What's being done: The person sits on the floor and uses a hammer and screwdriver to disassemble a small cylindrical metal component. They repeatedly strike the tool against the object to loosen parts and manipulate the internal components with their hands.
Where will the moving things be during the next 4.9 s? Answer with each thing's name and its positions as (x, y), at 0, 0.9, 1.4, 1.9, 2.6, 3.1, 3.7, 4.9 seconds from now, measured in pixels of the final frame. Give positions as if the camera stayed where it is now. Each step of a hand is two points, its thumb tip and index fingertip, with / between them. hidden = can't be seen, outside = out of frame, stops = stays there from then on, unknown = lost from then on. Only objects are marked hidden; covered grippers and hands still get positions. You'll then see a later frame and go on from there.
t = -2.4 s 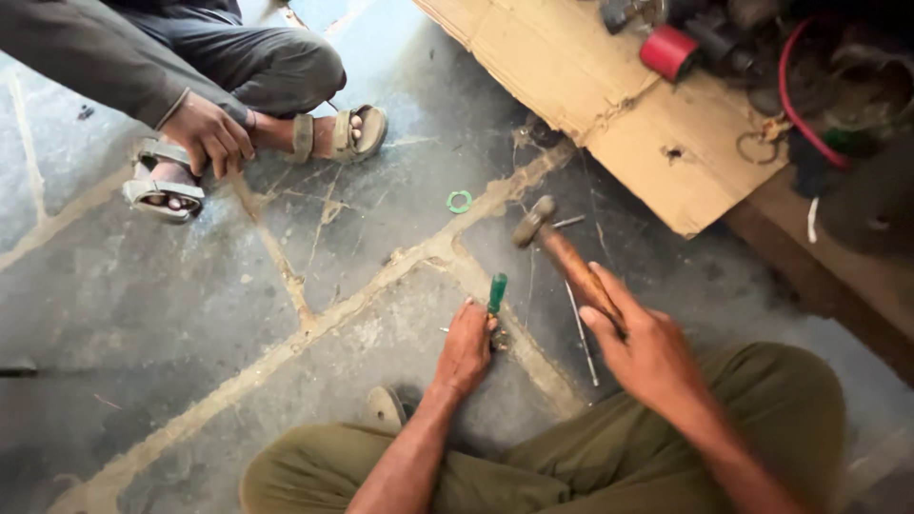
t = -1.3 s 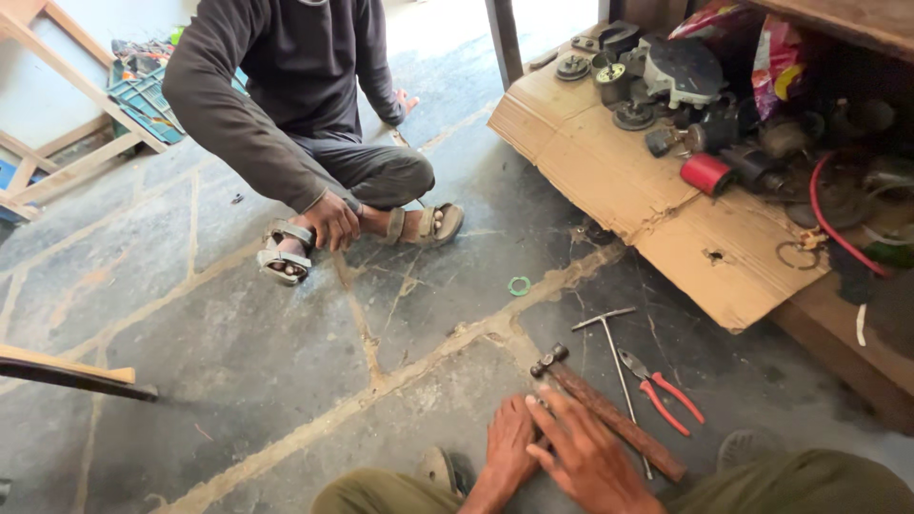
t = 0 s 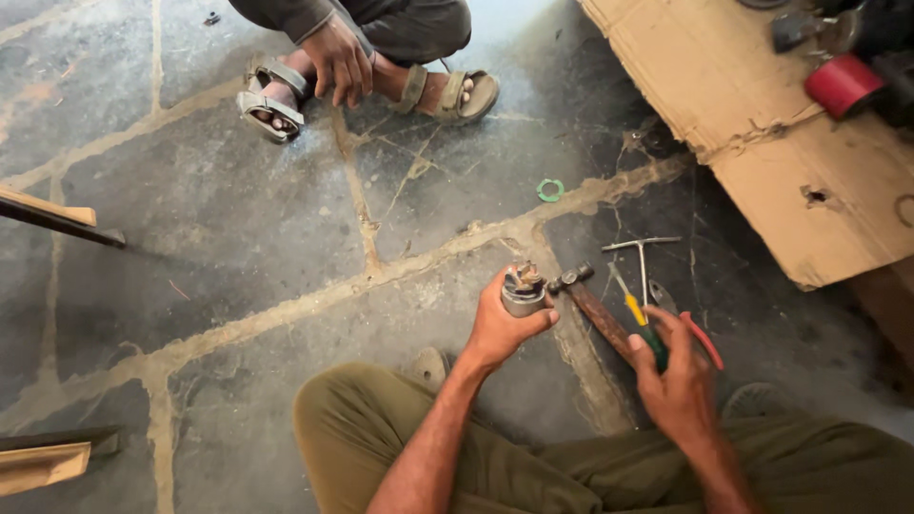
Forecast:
green and yellow screwdriver: (638, 316) (581, 344) (576, 346) (610, 328) (573, 339) (590, 354) (594, 358) (592, 347)
small cylindrical metal component: (523, 293) (538, 306) (537, 309) (515, 297) (515, 311) (537, 318) (537, 328) (546, 320)
left hand: (553, 314)/(538, 286) (548, 321)/(537, 285) (538, 326)/(533, 286) (530, 299)/(530, 273) (496, 274)/(540, 286) (561, 349)/(553, 309) (551, 363)/(556, 321) (563, 352)/(562, 311)
right hand: (633, 339)/(647, 311) (585, 362)/(582, 334) (582, 364)/(579, 339) (610, 343)/(616, 318) (582, 365)/(582, 330) (594, 373)/(596, 346) (600, 368)/(601, 357) (596, 359)/(602, 349)

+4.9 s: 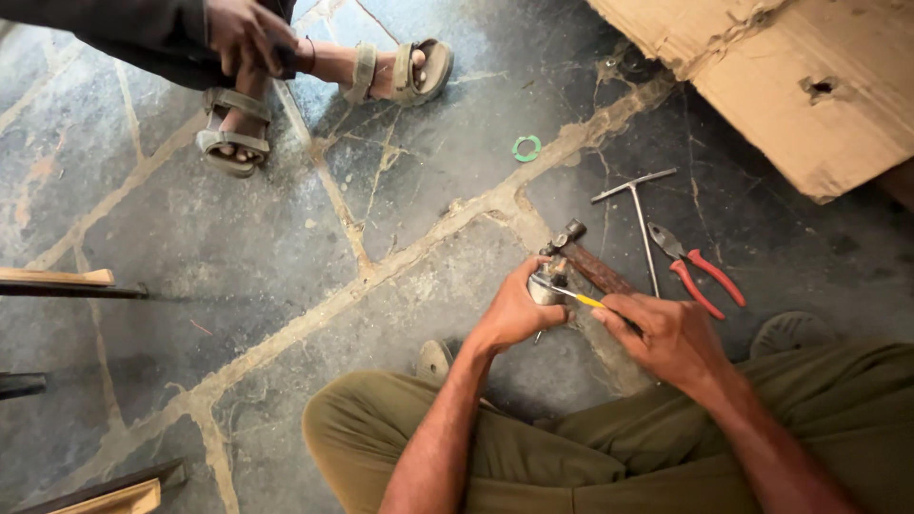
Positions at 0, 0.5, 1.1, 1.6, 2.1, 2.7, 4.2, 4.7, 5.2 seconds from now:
green and yellow screwdriver: (596, 304) (595, 303) (592, 306) (593, 307) (590, 305) (595, 308) (598, 315) (621, 287) (612, 280)
small cylindrical metal component: (546, 284) (537, 280) (542, 283) (544, 288) (544, 279) (545, 282) (551, 309) (547, 304) (547, 295)
left hand: (567, 314)/(561, 271) (568, 298)/(559, 264) (568, 309)/(558, 273) (566, 318)/(564, 277) (565, 303)/(554, 266) (572, 306)/(557, 271) (574, 329)/(583, 289) (566, 319)/(575, 278) (568, 305)/(566, 268)
right hand: (601, 316)/(607, 304) (602, 312)/(608, 299) (596, 319)/(603, 308) (597, 319)/(604, 303) (594, 319)/(603, 310) (597, 324)/(605, 313) (597, 324)/(606, 311) (626, 296)/(634, 285) (614, 300)/(622, 284)

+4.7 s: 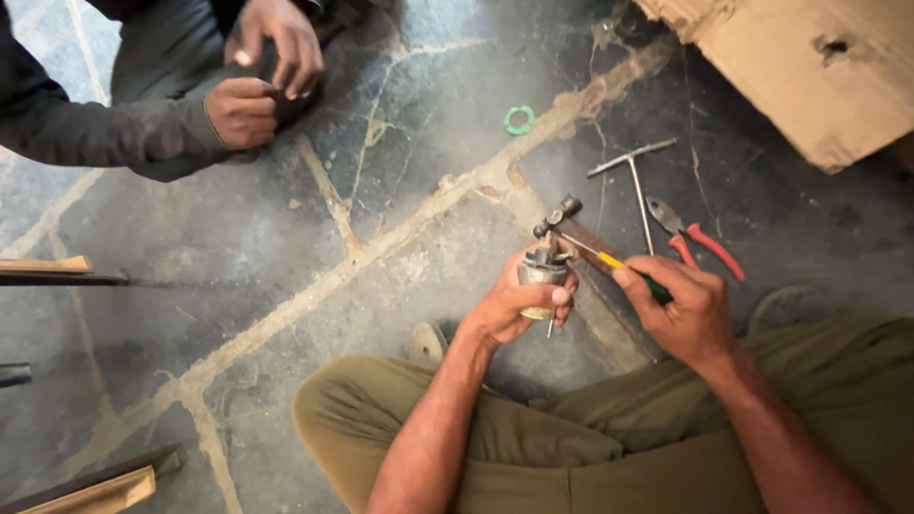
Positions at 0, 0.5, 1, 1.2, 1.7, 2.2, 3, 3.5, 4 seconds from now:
green and yellow screwdriver: (617, 264) (607, 257) (585, 276) (579, 282) (583, 283) (588, 290) (577, 286) (589, 293) (579, 285)
small cylindrical metal component: (541, 283) (541, 274) (526, 258) (537, 264) (543, 259) (536, 267) (552, 294) (532, 278) (530, 273)
left hand: (560, 298)/(570, 256) (563, 283)/(561, 245) (536, 272)/(523, 240) (551, 280)/(528, 244) (560, 269)/(543, 243) (561, 277)/(543, 241) (551, 314)/(557, 272) (543, 304)/(530, 253) (541, 285)/(532, 242)
right hand: (622, 273)/(630, 261) (609, 277)/(618, 261) (593, 302)/(600, 271) (588, 305)/(598, 288) (600, 304)/(606, 298) (593, 314)/(602, 297) (572, 295)/(577, 286) (605, 306)/(619, 290) (576, 305)/(586, 284)

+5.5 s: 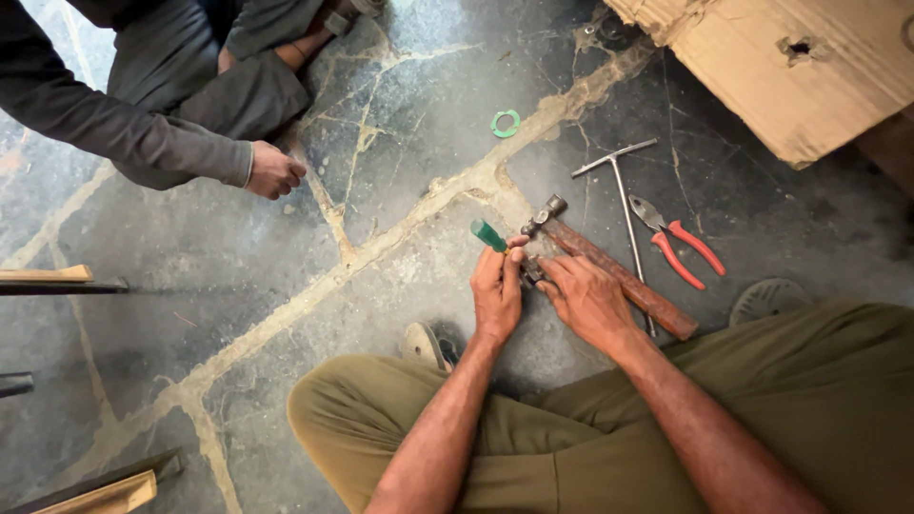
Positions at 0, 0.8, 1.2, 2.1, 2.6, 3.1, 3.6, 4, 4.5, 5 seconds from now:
wooden-handled ball-peen hammer: (614, 273) (607, 262) (578, 250) (581, 310) (581, 318) (696, 318) (700, 317) (601, 237) (595, 268) (595, 268)
green and yellow screwdriver: (500, 246) (510, 258) (526, 251) (534, 253) (536, 250) (542, 252) (541, 251) (531, 251) (568, 289) (561, 299)
left hand: (515, 250)/(520, 240) (522, 258)/(521, 253) (531, 258)/(527, 253) (538, 260)/(534, 247) (538, 259)/(536, 247) (538, 263)/(538, 247) (537, 260)/(536, 246) (536, 261)/(527, 240) (556, 291)/(519, 263) (550, 302)/(534, 274)
right hand: (541, 287)/(542, 262) (581, 265)/(595, 226) (592, 267)/(604, 226) (607, 313)/(615, 255) (603, 324)/(610, 277) (645, 335)/(665, 284) (647, 339)/(660, 304) (606, 247)/(621, 201) (573, 313)/(588, 255) (565, 313)/(562, 293)

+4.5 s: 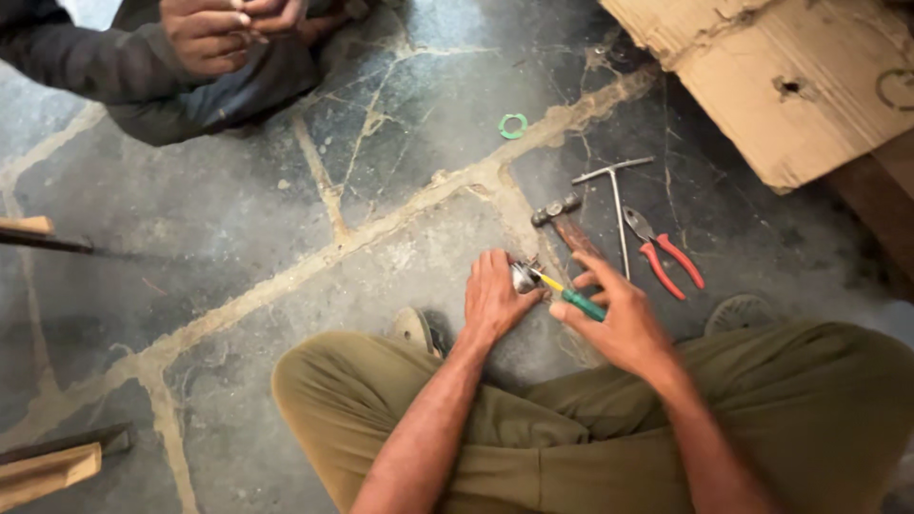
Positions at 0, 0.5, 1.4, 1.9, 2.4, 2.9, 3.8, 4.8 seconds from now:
green and yellow screwdriver: (558, 288) (551, 298) (556, 295) (587, 266) (574, 285) (566, 275) (548, 275) (564, 259)
small cylindrical metal component: (521, 277) (514, 276) (518, 272) (512, 265) (509, 251) (507, 246) (515, 261) (512, 255)
left hand: (543, 292)/(510, 262) (538, 301)/(524, 274) (537, 287)/(519, 265) (543, 281)/(517, 262) (539, 264)/(521, 250) (532, 264)/(495, 236) (538, 280)/(514, 256) (539, 267)/(520, 253)
right hand: (562, 312)/(580, 258) (553, 311)/(551, 292) (558, 309)/(561, 294) (593, 284)/(597, 275) (573, 299)/(585, 281) (574, 289)/(582, 265) (567, 310)/(553, 282) (558, 277)/(566, 245)

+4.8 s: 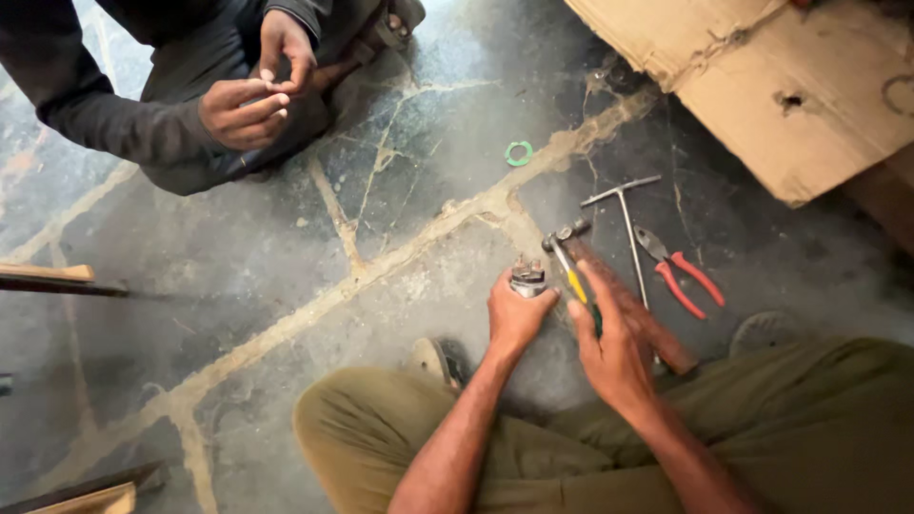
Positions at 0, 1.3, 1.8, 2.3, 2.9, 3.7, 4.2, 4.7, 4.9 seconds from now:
wooden-handled ball-peen hammer: (623, 296) (623, 296) (623, 296) (623, 296) (623, 296) (623, 296) (623, 296) (590, 294) (575, 305)
green and yellow screwdriver: (577, 287) (574, 285) (584, 316) (586, 320) (573, 320) (580, 319) (582, 327) stops
small cylindrical metal component: (527, 281) (548, 295) (538, 282) (546, 291) (536, 291) (529, 282) (536, 300) (531, 288) (531, 281)
left hand: (555, 292)/(534, 279) (574, 294)/(563, 285) (566, 293)/(547, 275) (568, 305)/(544, 275) (556, 302)/(535, 290) (562, 287)/(543, 276) (554, 323)/(532, 291) (523, 311)/(519, 266) (516, 297)/(523, 267)
right hand: (572, 305)/(578, 273) (576, 296)/(575, 267) (578, 322)/(578, 291) (586, 328)/(584, 303) (578, 327)/(575, 302) (581, 333)/(595, 317) (604, 317)/(615, 292) (605, 304)/(618, 275) (604, 320)/(617, 279)

